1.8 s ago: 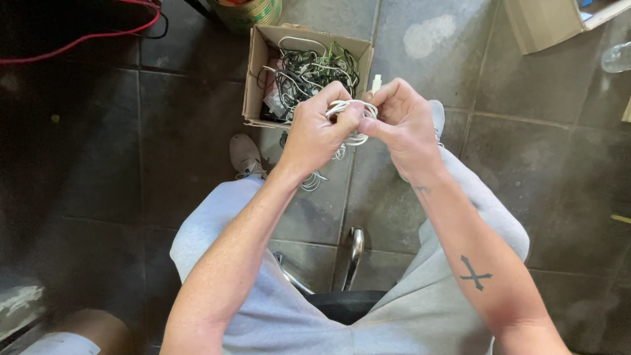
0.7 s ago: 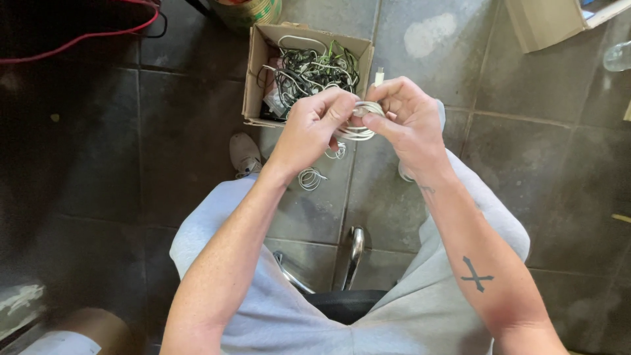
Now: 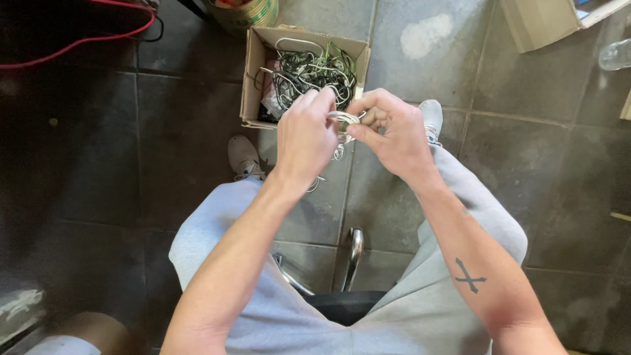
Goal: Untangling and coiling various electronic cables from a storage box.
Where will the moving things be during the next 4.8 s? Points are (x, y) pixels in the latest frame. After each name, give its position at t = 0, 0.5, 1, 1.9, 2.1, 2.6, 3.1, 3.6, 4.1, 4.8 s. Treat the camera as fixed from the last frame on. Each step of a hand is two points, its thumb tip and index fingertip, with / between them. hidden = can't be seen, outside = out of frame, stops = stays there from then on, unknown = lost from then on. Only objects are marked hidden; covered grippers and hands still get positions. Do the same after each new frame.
white USB cable: (344, 124) (342, 123) (351, 122) (360, 109) (351, 108) (353, 109) (356, 122) (362, 160) (385, 182) (393, 143)
left hand: (329, 110)/(328, 117) (347, 121)/(342, 111) (347, 130)/(343, 107) (340, 109)/(333, 94) (339, 96)/(326, 92) (342, 97)/(331, 100) (346, 128)/(344, 114) (358, 156)/(361, 153) (381, 182)/(381, 171) (327, 107)/(325, 105)
right hand: (346, 127)/(348, 107) (352, 123)/(353, 101) (355, 120)/(359, 105) (374, 103)/(393, 87) (364, 107)/(372, 84) (368, 92)/(369, 88) (369, 105)/(373, 80) (383, 112)/(384, 87) (401, 106)/(397, 88) (396, 107)/(393, 86)

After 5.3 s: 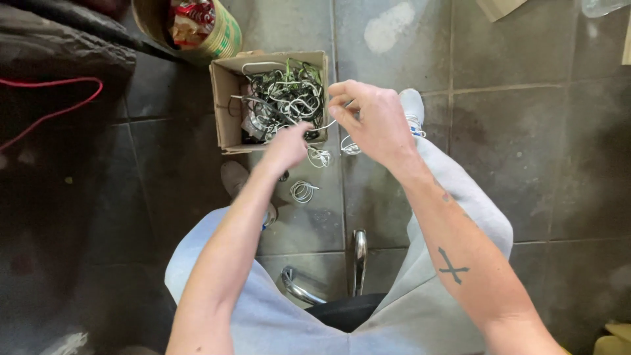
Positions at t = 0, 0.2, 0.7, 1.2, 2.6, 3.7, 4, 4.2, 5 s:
white charging cable: (314, 128) (314, 128) (311, 119) (231, 130) (268, 161) (280, 172) (282, 151) (227, 127) (271, 153)
left hand: (301, 143)/(312, 130) (310, 147)/(314, 124) (312, 118)/(311, 120) (248, 135)/(258, 144) (280, 148)/(265, 129) (303, 154)/(289, 156) (303, 153)/(298, 163) (207, 108)/(241, 90) (308, 160)/(289, 167)
right hand: (337, 111)/(328, 93) (338, 112)/(330, 96) (333, 108)/(326, 101) (308, 131)/(284, 101) (299, 151)/(296, 162) (303, 173)/(310, 193) (321, 136)/(323, 153) (328, 125)/(324, 140) (331, 105)/(329, 120)

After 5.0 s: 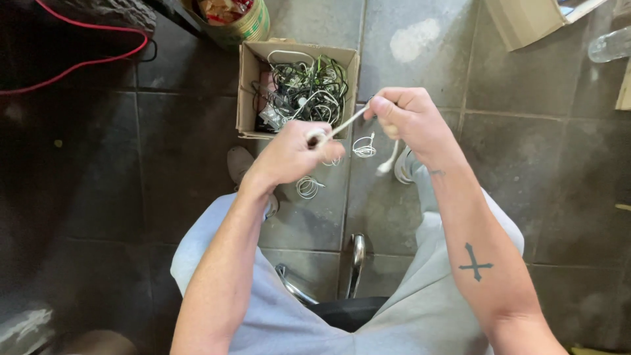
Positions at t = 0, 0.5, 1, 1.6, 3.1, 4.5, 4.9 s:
white charging cable: (327, 134) (290, 107) (333, 143) (320, 138) (326, 121) (310, 110) (311, 119)
left hand: (345, 151)/(322, 155) (308, 90)/(312, 114) (340, 167)/(335, 148) (324, 159)/(332, 122) (338, 107)/(365, 97) (322, 91)/(333, 90) (314, 99)/(332, 107)
right hand: (372, 100)/(367, 114) (316, 177)/(315, 181) (340, 138)/(337, 131) (328, 135)/(331, 134) (351, 118)/(344, 119) (336, 147)/(320, 123) (330, 162)/(313, 152)

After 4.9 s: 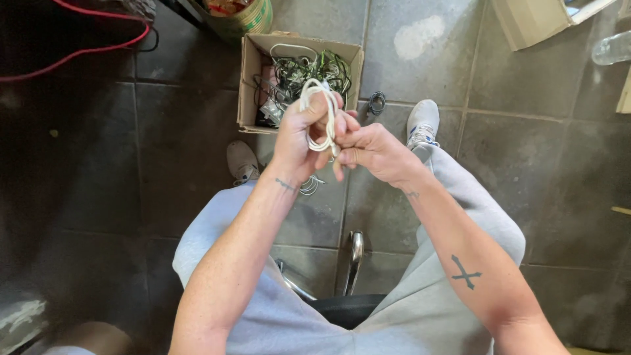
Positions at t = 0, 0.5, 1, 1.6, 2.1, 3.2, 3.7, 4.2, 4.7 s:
white charging cable: (318, 114) (327, 104) (337, 118) (348, 153) (344, 138) (356, 125) (348, 145) (351, 179) (351, 179)
left hand: (323, 94)/(340, 102) (336, 91)/(335, 101) (341, 121)/(335, 115) (353, 135)/(350, 149) (340, 106)/(340, 135) (347, 112)/(355, 118) (348, 133)/(348, 134) (333, 169)/(320, 158) (324, 133)/(310, 123)
right hand: (336, 159)/(319, 148) (350, 139)/(332, 118) (361, 134)/(355, 110) (362, 132)/(351, 125) (356, 127)/(352, 112) (364, 116)/(362, 102) (389, 96)/(383, 87) (396, 97)/(388, 89) (388, 98)/(382, 91)

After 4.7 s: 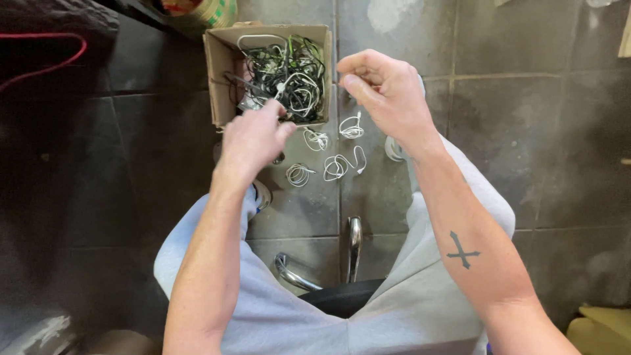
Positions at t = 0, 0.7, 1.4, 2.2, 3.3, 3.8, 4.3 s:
long white cable: (301, 95) (301, 95) (291, 77) (264, 89) (275, 103) (294, 81) (307, 68)
left hand: (293, 125)/(279, 115) (303, 124)/(307, 127) (268, 66)/(278, 59) (206, 117)/(206, 113) (198, 78)/(206, 102) (286, 93)/(278, 132) (253, 134)/(244, 142)
right hand: (345, 80)/(338, 74) (338, 75)/(325, 69) (348, 87)/(329, 78) (328, 78)/(338, 76) (309, 125)/(314, 122) (292, 122)/(308, 49) (376, 51)/(380, 76)

